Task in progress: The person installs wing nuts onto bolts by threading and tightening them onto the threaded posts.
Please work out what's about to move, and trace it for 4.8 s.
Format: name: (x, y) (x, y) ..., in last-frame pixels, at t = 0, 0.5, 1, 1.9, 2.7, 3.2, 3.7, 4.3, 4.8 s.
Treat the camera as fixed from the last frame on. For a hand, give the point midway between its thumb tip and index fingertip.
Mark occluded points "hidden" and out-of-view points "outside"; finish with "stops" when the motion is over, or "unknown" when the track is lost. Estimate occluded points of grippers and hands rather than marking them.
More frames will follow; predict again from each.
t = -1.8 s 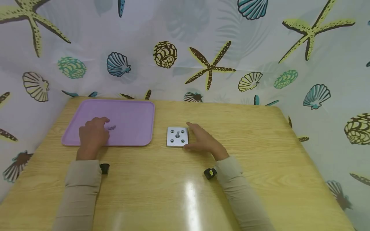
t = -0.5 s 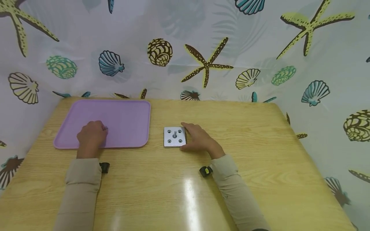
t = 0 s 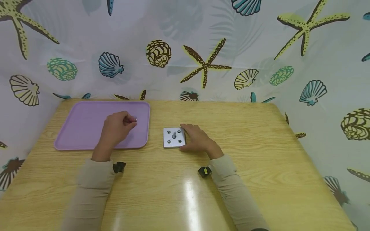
small metal wing nut: (134, 120) (168, 126) (174, 131) stops
left hand: (139, 123) (169, 127) (175, 131) (177, 131) (176, 130) (176, 130) (177, 132) stops

